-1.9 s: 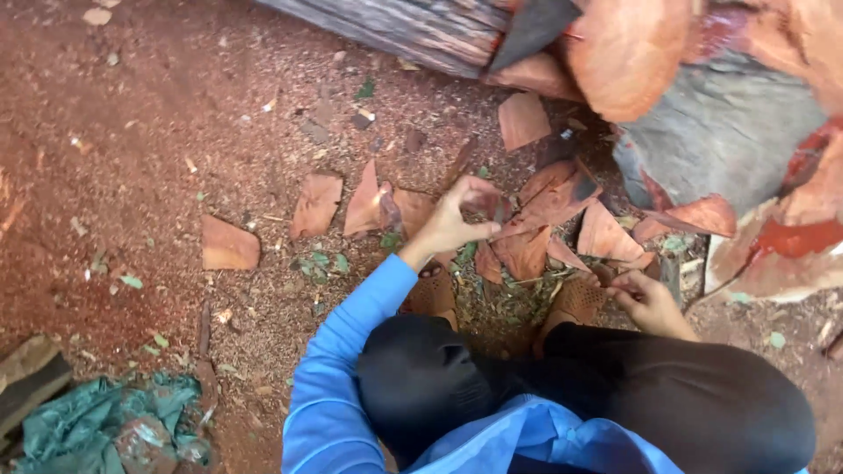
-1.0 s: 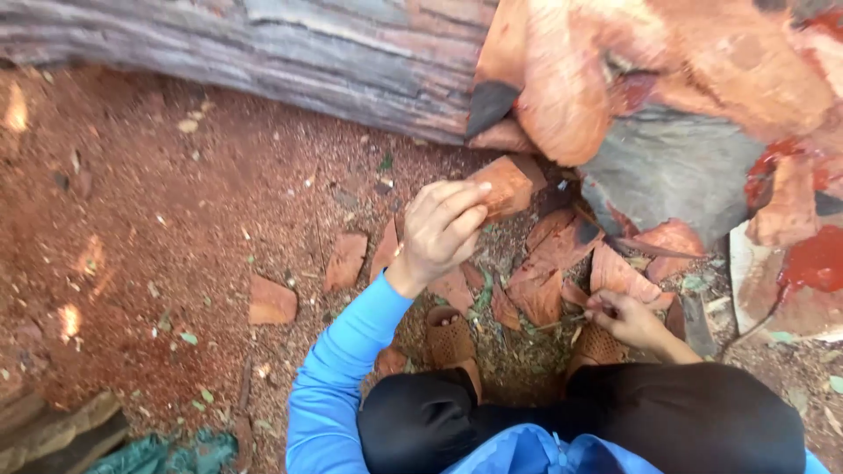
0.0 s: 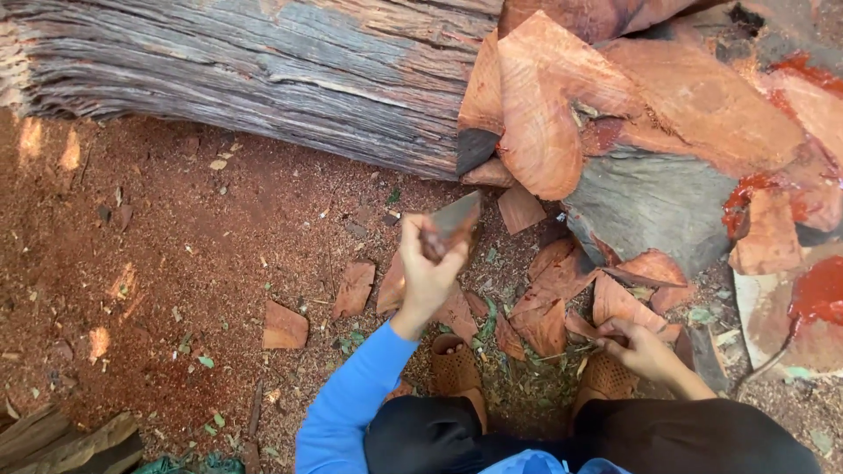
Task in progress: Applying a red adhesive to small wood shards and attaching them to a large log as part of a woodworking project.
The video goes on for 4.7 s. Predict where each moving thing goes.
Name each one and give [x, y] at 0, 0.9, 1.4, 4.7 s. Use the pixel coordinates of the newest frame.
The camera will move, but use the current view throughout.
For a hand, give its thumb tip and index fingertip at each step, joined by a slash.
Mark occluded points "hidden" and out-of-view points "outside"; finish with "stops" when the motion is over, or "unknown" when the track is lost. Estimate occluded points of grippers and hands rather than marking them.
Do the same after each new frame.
broad orange wood shard: [454, 219] [486, 195] [549, 258] [772, 405]
left hand: [466, 239]/[443, 232] [487, 190]/[488, 202] [492, 263]/[507, 243] [505, 346]/[500, 332]
right hand: [604, 346]/[599, 338] [603, 343]/[597, 334] [545, 306]/[538, 257] outside/[793, 442]

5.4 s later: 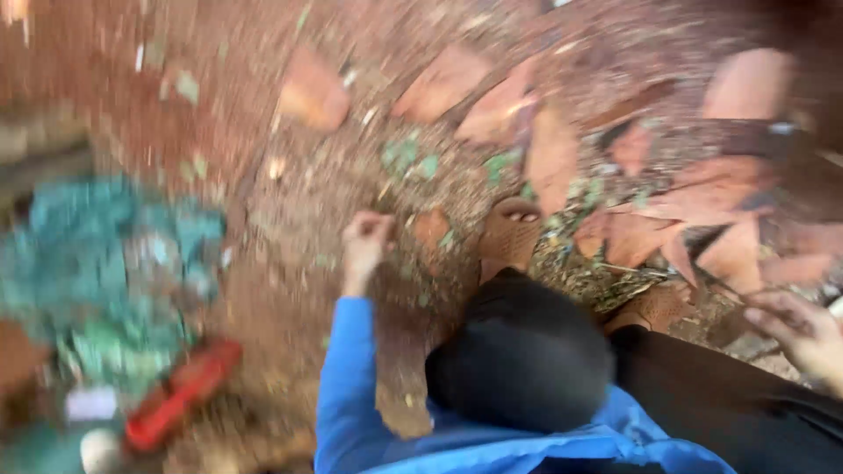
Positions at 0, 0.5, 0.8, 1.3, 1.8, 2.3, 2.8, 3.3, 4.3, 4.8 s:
small reddish-brown wood shard: [431, 229] [441, 214] [460, 228] [450, 168] [576, 119] outside outside outside outside hidden
left hand: [388, 222]/[383, 224] [452, 234]/[417, 199] [462, 216]/[454, 220] [434, 139]/[444, 135] [572, 145]/[596, 99] outside outside outside [836, 71]/[836, 40] [475, 42]/[458, 20]
right hand: [754, 317]/[749, 300] [791, 303]/[786, 289] [787, 298]/[776, 292] [740, 316]/[730, 297] [666, 306]/[671, 290] [673, 299]/[675, 283] [670, 300]/[669, 283] [688, 303]/[685, 290] [642, 272]/[640, 249] [725, 254]/[709, 250]

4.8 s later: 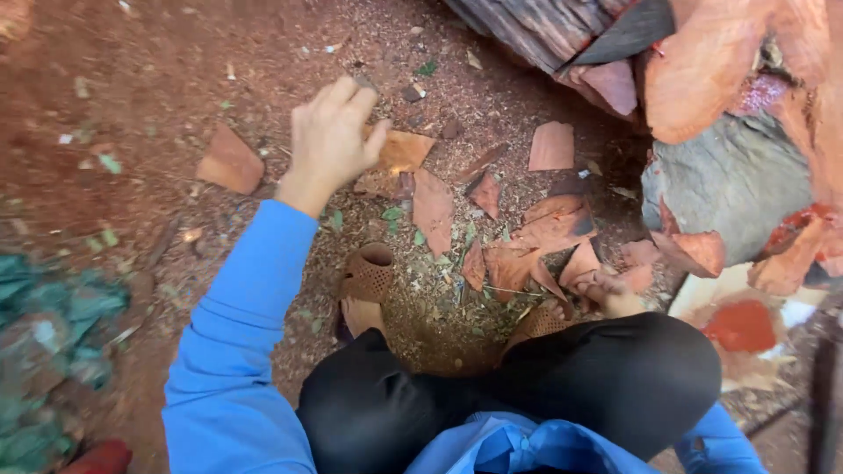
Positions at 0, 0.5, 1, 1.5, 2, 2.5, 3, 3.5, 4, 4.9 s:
adhesive applicator stick: [651, 358] [651, 358] [649, 350] [647, 342] [644, 353] [640, 352] [648, 350] [635, 344] [666, 363] [648, 361]
left hand: [380, 127]/[368, 112] [439, 196]/[441, 190] [422, 246]/[430, 239] [581, 314]/[579, 304] [638, 320]/[647, 307] [633, 327]/[643, 308] [640, 330]/[654, 310] [639, 328]/[642, 306] [635, 342]/[637, 323] [619, 364]/[640, 354]
right hand: [583, 287]/[574, 286] [588, 299]/[583, 301] [545, 363]/[536, 364] [629, 345]/[641, 356] [642, 384]/[641, 372] [635, 382]/[638, 380] [646, 373]/[646, 368] [632, 365]/[632, 358] [668, 384]/[673, 377] [652, 383]/[654, 380]

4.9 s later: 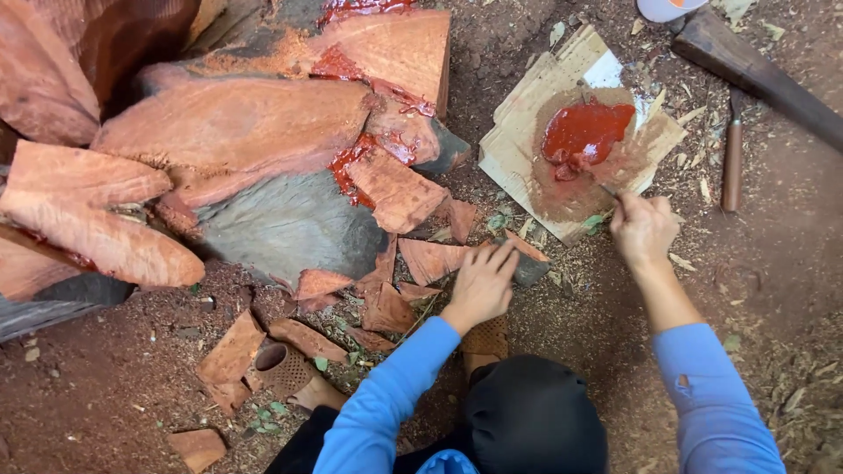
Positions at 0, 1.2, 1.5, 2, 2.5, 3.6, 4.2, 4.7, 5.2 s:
small reddish-brown wood shard: hidden hidden hidden hidden [190, 297] [300, 348] stops
adhesive applicator stick: [599, 183] [642, 168] [614, 177] hidden hidden [198, 307] [167, 331] [178, 322] [219, 303]
left hand: [507, 282]/[516, 251] [458, 319]/[456, 310] [370, 366]/[363, 352] [265, 326]/[256, 321] [194, 306]/[195, 304] [301, 355]/[301, 366] [302, 352]/[300, 362] [299, 357]/[295, 368] [300, 359]/[296, 369]
right hand: [619, 198]/[619, 194] [645, 198]/[650, 190] [626, 205]/[621, 196] unknown

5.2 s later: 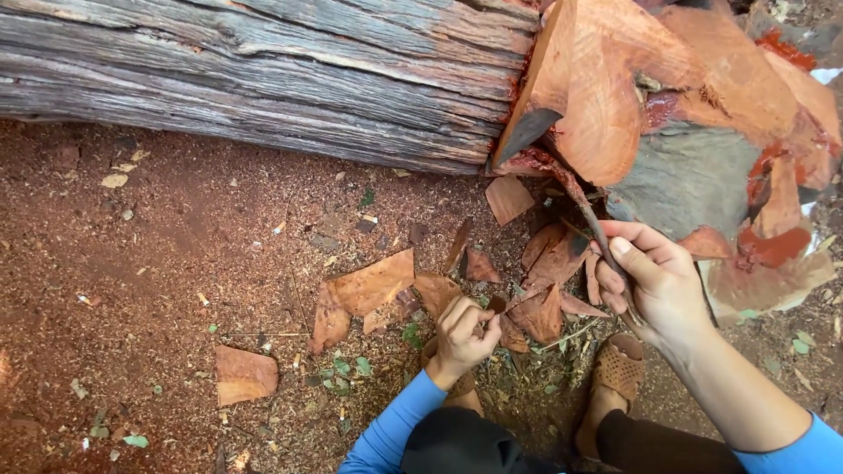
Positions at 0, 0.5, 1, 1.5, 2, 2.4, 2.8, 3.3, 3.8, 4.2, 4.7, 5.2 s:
small reddish-brown wood shard: [495, 305] [487, 308] [476, 270] [528, 194] [467, 246] [469, 252] [438, 257] [433, 260] [414, 266] [538, 207] [543, 160] [535, 159]
adhesive applicator stick: [586, 211] [518, 228] [584, 225] [604, 240] [587, 231] [553, 238] [519, 237] [522, 233] [500, 250] [667, 291] [674, 294] [653, 267]
left hand: [493, 316]/[487, 324] [488, 313]/[484, 318] [478, 287]/[481, 287] [510, 194]/[514, 198] [458, 252]/[460, 253] [459, 261]/[459, 264] [431, 270]/[428, 273] [426, 274]/[423, 278] [409, 278]/[407, 281] [521, 226]/[523, 227] [527, 168]/[535, 168] [531, 192]/[530, 180]
right hand: [617, 244]/[600, 231] [535, 258]/[527, 244] [608, 257]/[594, 239] [644, 284]/[627, 270] [617, 267]/[606, 251] [585, 276]/[573, 261] [533, 264]/[519, 248] [530, 261]/[525, 241] [514, 284]/[510, 268] [687, 346]/[688, 312] [711, 350]/[703, 321] [692, 320]/[681, 296]

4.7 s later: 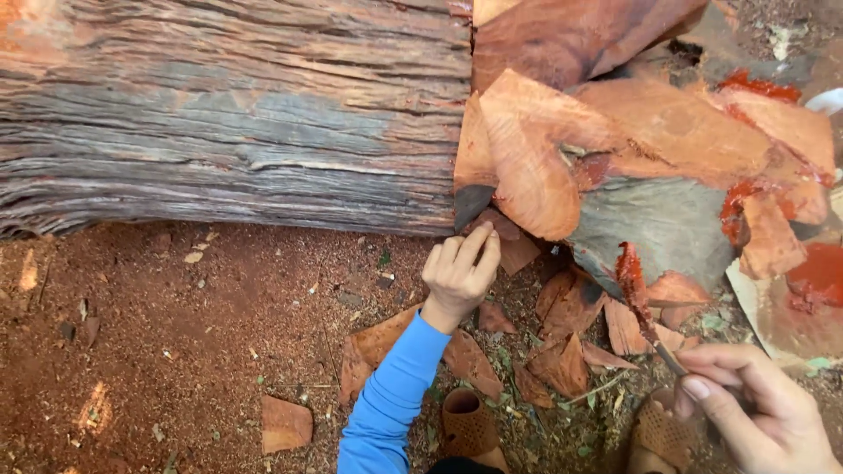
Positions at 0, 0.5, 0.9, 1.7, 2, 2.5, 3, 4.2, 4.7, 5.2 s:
adhesive applicator stick: [653, 336] [633, 310] [636, 296] [557, 256] [556, 260] [549, 260] [583, 282] [531, 251] [497, 246] [500, 232]
left hand: [487, 233]/[491, 233] [498, 251]/[494, 242] [501, 239]/[507, 242] [500, 243]/[500, 253] [502, 241]/[500, 250] [502, 238]/[498, 245] [510, 236]/[510, 244] [513, 241]/[511, 244] [519, 244]/[519, 247] [516, 236]/[514, 246]
right hand: [698, 391]/[685, 361] [679, 361]/[665, 337] [675, 343]/[664, 316] [587, 289]/[581, 283] [587, 294]/[577, 288] [575, 295]/[566, 286] [614, 326]/[602, 311] [563, 284]/[560, 276] [522, 282]/[526, 279] [543, 270]/[550, 264]

